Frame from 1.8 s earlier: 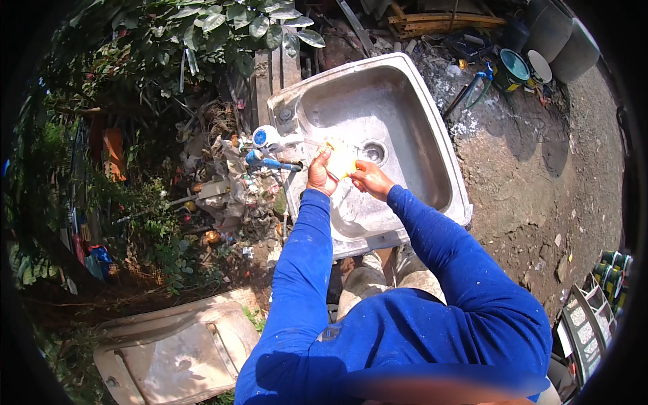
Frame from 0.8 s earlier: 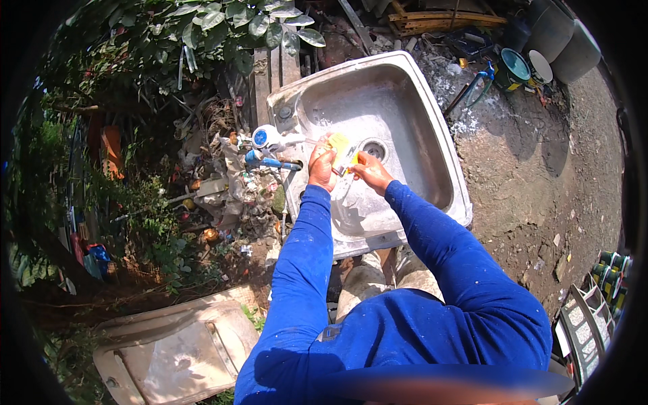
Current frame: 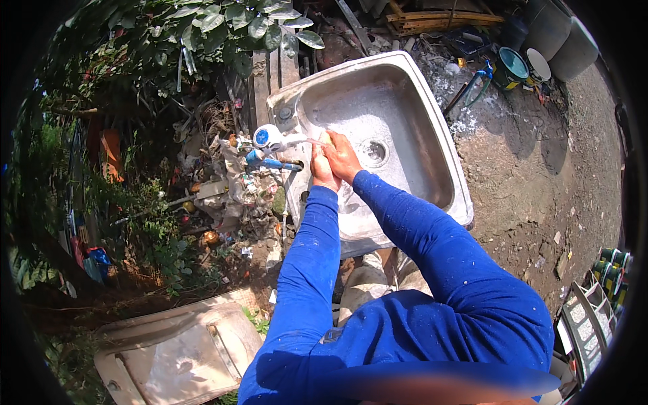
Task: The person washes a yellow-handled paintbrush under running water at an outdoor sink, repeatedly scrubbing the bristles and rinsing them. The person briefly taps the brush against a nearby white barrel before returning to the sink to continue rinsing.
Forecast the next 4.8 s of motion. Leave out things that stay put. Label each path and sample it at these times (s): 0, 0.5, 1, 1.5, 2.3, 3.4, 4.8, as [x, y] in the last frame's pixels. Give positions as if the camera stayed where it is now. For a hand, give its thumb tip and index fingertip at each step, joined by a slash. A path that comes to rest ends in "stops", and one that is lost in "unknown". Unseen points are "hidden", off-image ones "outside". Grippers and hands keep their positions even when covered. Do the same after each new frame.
yellow-handled paintbrush: [339, 159] [333, 159] [333, 159] [334, 159] [347, 173] [334, 177] [352, 179]
left hand: [314, 141]/[330, 133] [314, 142]/[333, 138] [316, 145]/[334, 135] [339, 157]/[337, 146] [322, 149]/[332, 148] [327, 164]/[334, 159] [319, 140]/[335, 133]
right hand: [326, 146]/[329, 132] [324, 146]/[328, 134] [321, 145]/[323, 134] [333, 128]/[338, 136] [346, 157]/[344, 155] [323, 150]/[329, 150] [311, 138]/[323, 122]

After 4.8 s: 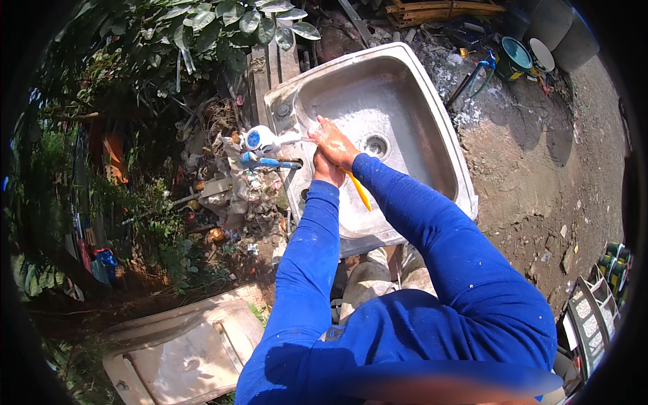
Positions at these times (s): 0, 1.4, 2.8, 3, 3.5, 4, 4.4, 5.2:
yellow-handled paintbrush: [351, 176] [372, 159] [588, 140] [586, 176] [532, 264] [582, 284] [595, 264] [598, 258]
white and blue faucet knob: [255, 139] [255, 139] [252, 137] [261, 141] [266, 144] [279, 147] [282, 152] [282, 152]
left hand: [316, 138]/[332, 130] [342, 142]/[344, 139] [249, 132]/[229, 135] [248, 145]/[251, 127] [277, 106]/[254, 106] [273, 114]/[268, 109] [277, 121]/[248, 102] [521, 174]/[517, 166]
right hand: [308, 137]/[319, 119] [391, 174]/[392, 179] [583, 168]/[582, 165] [575, 201]/[576, 195] [522, 280]/[520, 282] [566, 306]/[564, 297] [586, 286]/[586, 282] [596, 276]/[597, 269]

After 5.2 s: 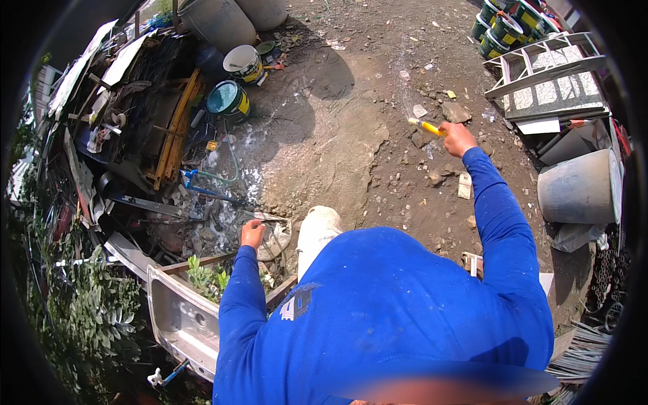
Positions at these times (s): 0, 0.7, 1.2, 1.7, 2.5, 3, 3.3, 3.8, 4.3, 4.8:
yellow-handled paintbrush: [426, 126] outside [404, 54] outside outside outside outside outside outside outside
left hand: [263, 226]/[259, 222] [310, 17]/[311, 16] [296, 34]/[294, 37] [289, 15]/[288, 18] outside outside outside outside outside outside
right hand: [449, 137]/[442, 130] outside [413, 49]/[412, 51] outside outside outside outside outside outside outside

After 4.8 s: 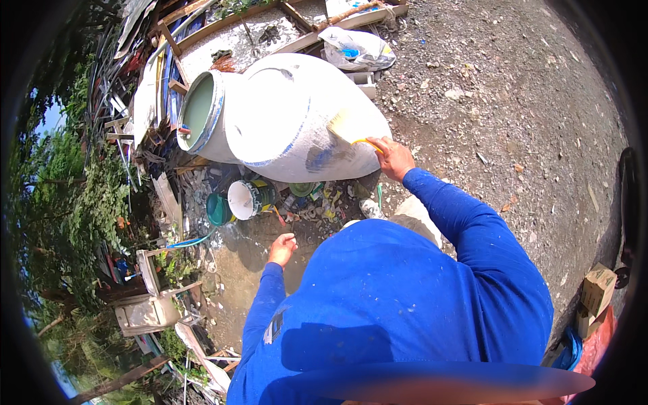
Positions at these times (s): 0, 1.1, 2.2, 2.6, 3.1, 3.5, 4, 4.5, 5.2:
yellow-handled paintbrush: [356, 134] [366, 222] [368, 139] [364, 106] [393, 132] [364, 73] [392, 126] [350, 62] [348, 213]
left hand: [294, 240]/[294, 236] [309, 250]/[308, 243] [302, 220]/[303, 215] [296, 237]/[296, 234] [319, 264]/[319, 258] [324, 238]/[323, 232] [336, 269]/[335, 263] [330, 247]/[329, 240] [327, 295]/[323, 287]
right hand: [381, 156]/[373, 143] [382, 214]/[372, 209] [391, 163]/[383, 159] [381, 112]/[383, 123] [401, 134]/[407, 135] [378, 76]/[382, 87] [404, 125]/[407, 127] [369, 64]/[371, 73] [362, 213]/[370, 212]

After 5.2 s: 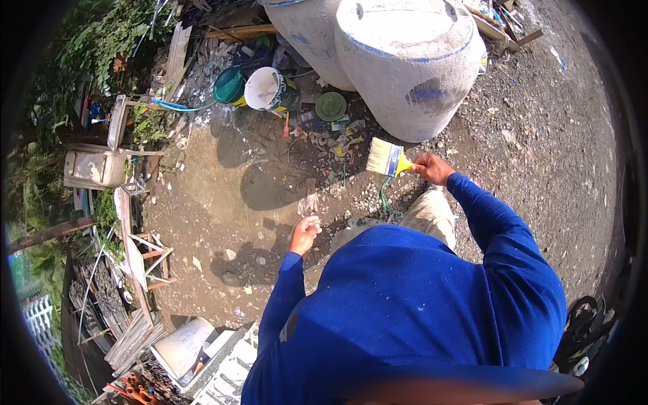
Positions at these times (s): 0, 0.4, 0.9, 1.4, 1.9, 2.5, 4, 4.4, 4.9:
yellow-handled paintbrush: [396, 160] [244, 207] [178, 182] [153, 201] [134, 185] [122, 175] [108, 134] [111, 122] [115, 116]
left hand: [316, 228]/[316, 217] [234, 236]/[214, 216] [176, 214]/[163, 199] [151, 214]/[140, 210] [134, 199]/[127, 193] [120, 184]/[116, 183] [105, 135]/[107, 134] [109, 122]/[110, 122] [112, 117]/[114, 117]
right hand: [412, 170]/[416, 174] [268, 198]/[275, 202] [193, 176]/[197, 181] [161, 192]/[166, 193] [140, 180]/[145, 178] [123, 169]/[126, 168] [93, 120]/[95, 114] [93, 119]/[94, 116] [107, 111]/[108, 108]

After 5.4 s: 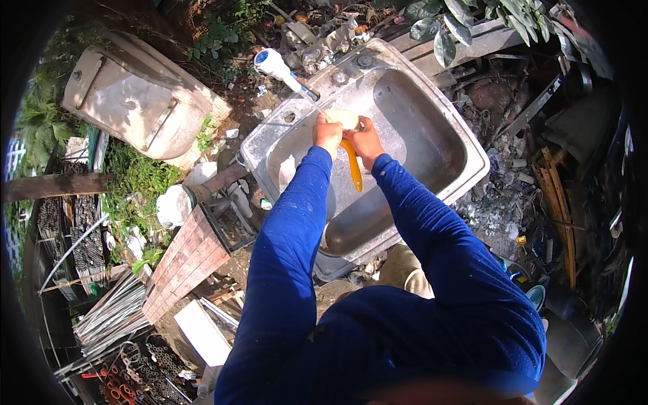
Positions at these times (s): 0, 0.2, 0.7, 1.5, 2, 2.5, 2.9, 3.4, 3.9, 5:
yellow-handled paintbrush: [345, 137] [342, 142] [345, 144] [336, 144] [335, 143] [328, 136] [324, 130] [326, 128] [321, 119] hidden
left hand: [339, 125]/[336, 114] [338, 126]/[334, 117] [336, 120]/[337, 117] [325, 112]/[327, 113] [329, 117]/[333, 111] [322, 119]/[325, 109] [315, 112]/[317, 107] [315, 104]/[325, 103] [305, 103]/[319, 99] [299, 111]/[317, 106]
right hand: [342, 133]/[357, 120] [341, 138]/[355, 123] [349, 138]/[353, 131] [342, 136]/[342, 127] [339, 136]/[342, 125] [332, 133]/[334, 118] [327, 127]/[330, 116] [320, 126]/[329, 109] [320, 118]/[322, 107] [303, 115]/[316, 100]

